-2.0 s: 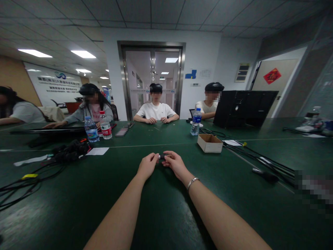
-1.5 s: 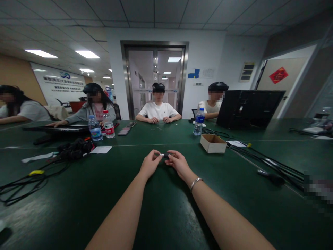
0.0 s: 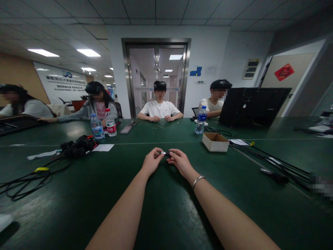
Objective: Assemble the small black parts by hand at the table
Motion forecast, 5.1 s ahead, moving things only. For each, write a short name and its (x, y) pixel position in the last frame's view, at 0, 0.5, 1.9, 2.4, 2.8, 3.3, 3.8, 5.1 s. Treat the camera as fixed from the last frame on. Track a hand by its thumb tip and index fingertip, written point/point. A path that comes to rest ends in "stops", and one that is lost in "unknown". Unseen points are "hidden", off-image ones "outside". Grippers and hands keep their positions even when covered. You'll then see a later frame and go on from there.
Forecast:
small black part with silver collar: (167, 154) (166, 154) hidden hidden hidden (22, 202) stops
small black part with silver collar: (276, 176) (276, 176) (276, 176) (230, 171) (199, 168) (164, 165) (167, 161) (168, 161)
right hand: (169, 153)/(170, 150) (168, 152)/(168, 152) (192, 158)/(191, 157) (259, 168)/(260, 169) (224, 164)/(224, 166) (164, 164)/(160, 163) (169, 167)/(167, 158) (168, 165)/(166, 160)

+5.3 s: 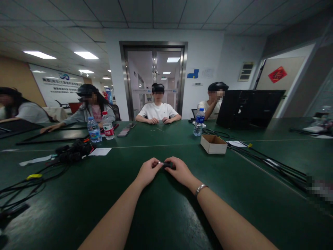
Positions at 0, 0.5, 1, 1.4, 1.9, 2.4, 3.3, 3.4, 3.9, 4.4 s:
left hand: (162, 163)/(162, 165) (160, 158)/(158, 168) (160, 160)/(159, 166) (160, 166)/(161, 160) (159, 160)/(159, 165) (158, 163)/(159, 158) (161, 162)/(161, 163) stops

